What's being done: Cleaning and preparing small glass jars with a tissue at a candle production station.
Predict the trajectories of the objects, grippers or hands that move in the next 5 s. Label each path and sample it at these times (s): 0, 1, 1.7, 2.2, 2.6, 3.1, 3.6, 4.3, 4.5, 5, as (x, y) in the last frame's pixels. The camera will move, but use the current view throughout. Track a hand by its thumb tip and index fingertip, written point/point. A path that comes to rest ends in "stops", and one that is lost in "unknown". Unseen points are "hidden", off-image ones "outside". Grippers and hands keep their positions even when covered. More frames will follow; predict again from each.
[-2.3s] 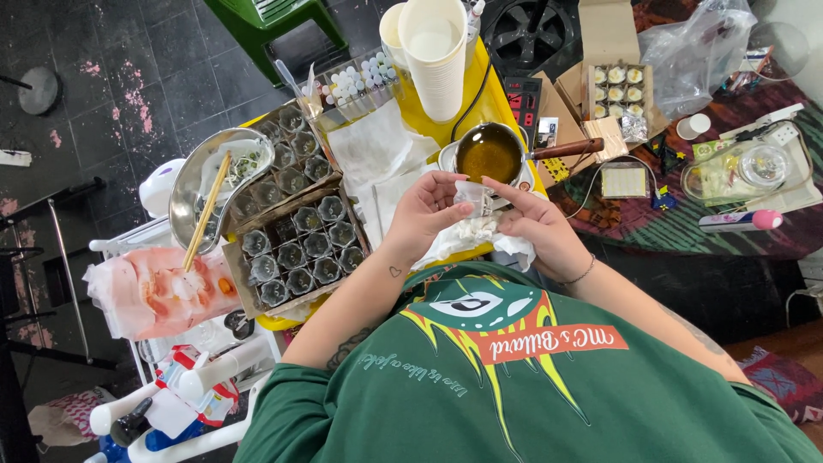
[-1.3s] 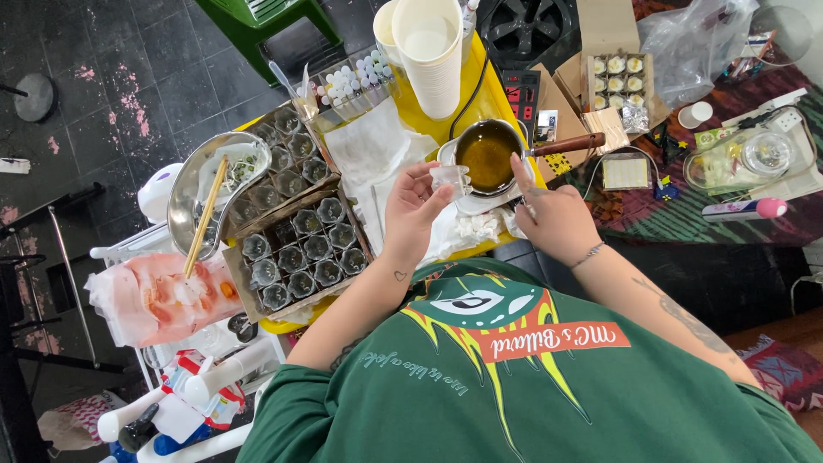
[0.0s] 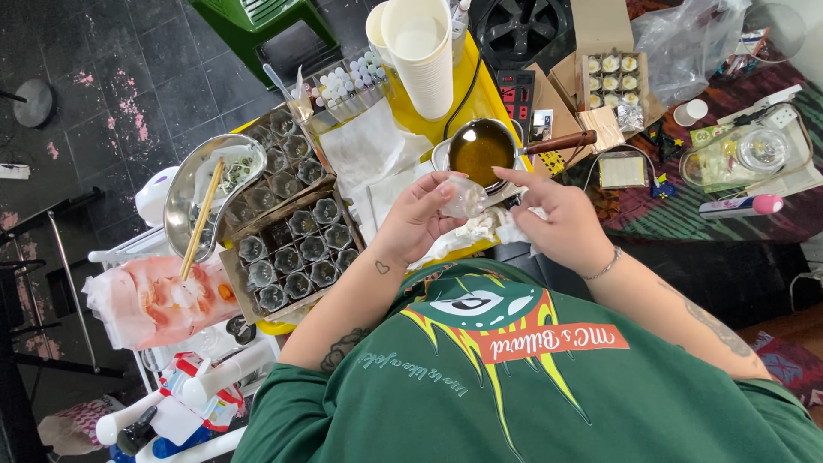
small faceted glass jar: (463, 197) (465, 182) (474, 185) (473, 185) (442, 178) (445, 191) (458, 207) (441, 217) (430, 219) (433, 220)
crumpled white tissue: (518, 226) (518, 236) (523, 244) (537, 240) (525, 224) (535, 214) (537, 178) (441, 201) (424, 206) (448, 185)
left hand: (444, 186)/(457, 177) (453, 188)/(450, 163) (469, 200)/(460, 168) (477, 207)/(466, 172) (452, 200)/(429, 171) (452, 212)/(434, 184) (430, 196)/(458, 189) (439, 220)/(439, 204) (418, 208)/(423, 190) (421, 218)/(424, 196)
right hand: (520, 216)/(501, 192) (519, 223)/(505, 185) (518, 222)/(497, 185) (529, 214)/(496, 188) (531, 214)/(527, 167) (534, 217)/(521, 176) (546, 198)/(541, 136) (457, 202)/(432, 190) (444, 218)/(412, 191) (473, 168)/(447, 170)

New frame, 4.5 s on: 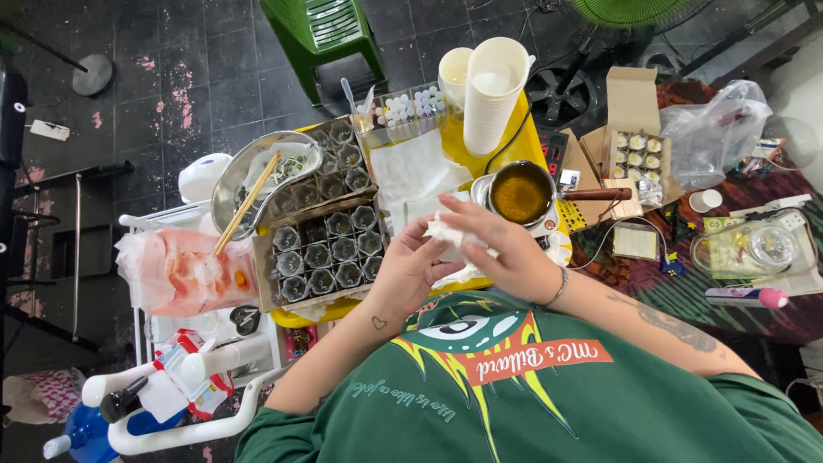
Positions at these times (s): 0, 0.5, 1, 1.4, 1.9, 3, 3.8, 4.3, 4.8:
small faceted glass jar: (449, 247) (453, 249) (416, 265) (323, 241) hidden (289, 241) stops
small faceted glass jar: (318, 255) (318, 255) (318, 255) hidden hidden hidden (336, 248) (395, 242) (475, 213)
crumpled white tissue: (449, 234) (468, 220) (442, 255) (443, 270) (469, 266) (464, 272) (469, 270) (482, 265) (502, 267)
left hand: (437, 235)/(444, 220) (440, 245)/(446, 225) (431, 286)/(417, 261) (346, 249)/(330, 229) (339, 230)/(312, 204) (344, 267)/(314, 255) (319, 250)/(339, 237) (387, 251)/(391, 226) (481, 226)/(462, 207)
right hand: (464, 248)/(441, 218) (495, 209)/(470, 206) (457, 260)/(438, 245) (452, 263)/(440, 267) (483, 260)/(466, 259) (478, 263)/(464, 267) (480, 262)/(472, 263) (476, 272)/(474, 255) (488, 271)/(505, 208)

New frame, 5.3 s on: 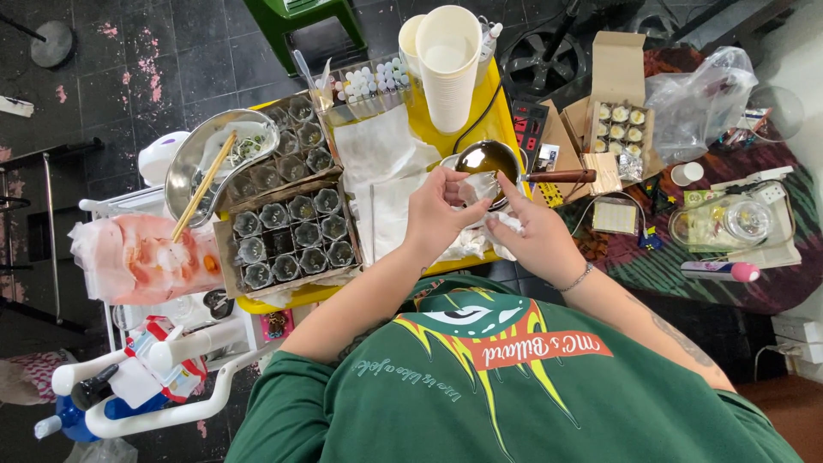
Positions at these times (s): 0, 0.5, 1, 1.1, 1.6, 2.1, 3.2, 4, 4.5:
small faceted glass jar: (480, 188) (464, 184) (456, 186) (456, 186) (465, 205) (469, 203) (470, 196) (454, 196) (444, 202)
crumpled white tissue: (503, 231) (512, 231) (505, 242) (508, 243) (515, 237) (517, 255) (516, 248) (527, 234) (519, 240)
left hand: (488, 204)/(467, 182) (461, 191)/(447, 179) (451, 188)/(441, 181) (452, 188)/(442, 181) (451, 195)/(461, 192) (459, 200)/(461, 188) (464, 214)/(457, 183) (438, 194)/(444, 180) (420, 183)/(453, 196)
right hand: (489, 226)/(501, 175) (499, 230)/(505, 178) (500, 251)/(504, 199) (502, 256)/(505, 206) (508, 234)/(494, 190) (503, 246)/(489, 195) (515, 240)/(485, 194) (525, 228)/(519, 183) (530, 239)/(526, 196)

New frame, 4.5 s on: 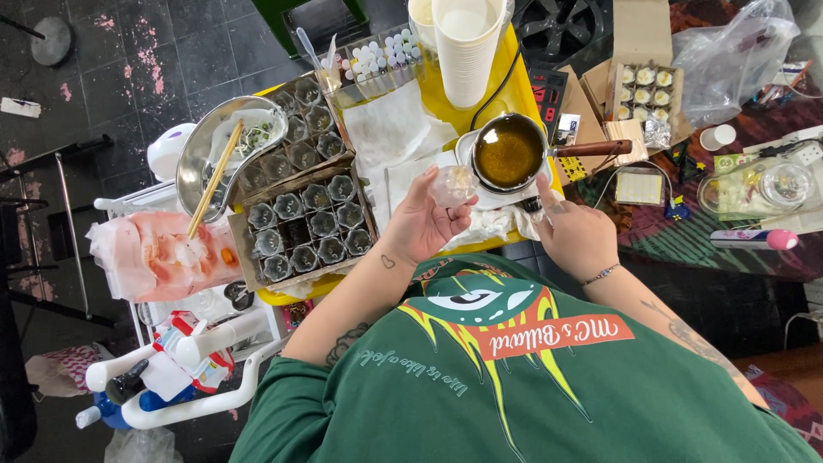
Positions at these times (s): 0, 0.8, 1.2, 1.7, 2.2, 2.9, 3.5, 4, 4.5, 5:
small faceted glass jar: (454, 186) (445, 214) (438, 228) (433, 232) (425, 230) (311, 229) stops
crumpled white tissue: (534, 221) (463, 205) (441, 225) (428, 229) (438, 201) (454, 218) (456, 213) (462, 216) (468, 219) (477, 235)
left hand: (428, 168)/(463, 180) (427, 210)/(436, 197) (424, 222)/(427, 210) (422, 213)/(434, 208) (407, 229)/(411, 212) (328, 231)/(286, 217) (328, 258)/(301, 248) (333, 263)/(307, 252) (331, 258)/(297, 254) (336, 253)/(310, 244)
right hand: (545, 221)/(539, 175) (481, 235)/(450, 199) (466, 233)/(440, 226) (441, 252)/(421, 248) (440, 198)/(432, 172) (457, 218)/(443, 212) (459, 211)/(445, 206) (462, 213)/(449, 209) (466, 215)/(453, 210) (471, 232)/(461, 233)

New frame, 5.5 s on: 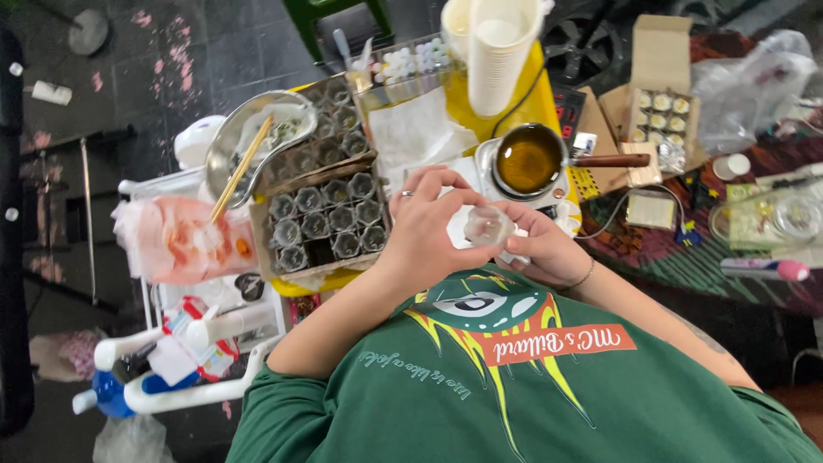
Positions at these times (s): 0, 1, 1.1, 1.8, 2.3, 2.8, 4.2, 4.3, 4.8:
small faceted glass jar: (486, 228) (597, 221) (593, 220) (550, 218) (489, 234) (491, 234) (620, 223) (615, 221) (524, 224)
crumpled white tissue: (513, 252) (591, 254) (588, 253) (549, 248) (513, 253) (515, 255) (608, 257) (605, 254) (543, 246)
left hand: (489, 252)/(477, 207) (500, 215)/(500, 176) (498, 217)/(496, 177) (505, 243)/(487, 174) (499, 270)/(496, 214) (503, 265)/(494, 214) (499, 223)/(509, 187) (505, 224)/(505, 184) (525, 270)/(513, 180)
right hand: (507, 238)/(481, 211) (615, 237)/(578, 216) (612, 236)/(575, 215) (572, 229)/(530, 213) (516, 229)/(475, 231) (525, 227)/(478, 234) (644, 229)/(593, 224) (639, 225)/(590, 221) (564, 198)/(500, 215)

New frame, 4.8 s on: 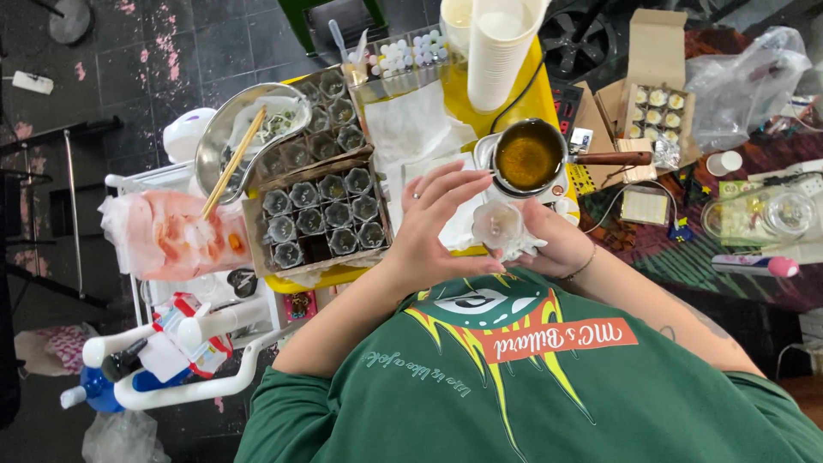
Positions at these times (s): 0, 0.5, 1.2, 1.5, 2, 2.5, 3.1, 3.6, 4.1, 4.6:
small faceted glass jar: (496, 225) (477, 232) (487, 241) (493, 234) (596, 223) (611, 223) (569, 213) (473, 213) (457, 211) (457, 217)
crumpled white tissue: (519, 246) (502, 249) (508, 260) (512, 258) (589, 256) (606, 254) (573, 244) (504, 231) (520, 195) (486, 208)
left hand: (499, 270)/(487, 181) (490, 267)/(478, 208) (503, 273)/(493, 218) (505, 269)/(500, 220) (484, 190)/(499, 161) (516, 221)/(514, 169) (487, 217)/(485, 169) (492, 240)/(462, 160) (458, 239)/(441, 172) (469, 245)/(440, 166)
right hand: (540, 198)/(479, 214) (504, 194)/(464, 224) (504, 203)/(474, 217) (514, 201)/(472, 220) (623, 205)/(569, 232) (641, 207)/(587, 230) (604, 192)/(551, 218) (504, 197)/(468, 199) (524, 196)/(532, 174) (491, 214)/(486, 167)

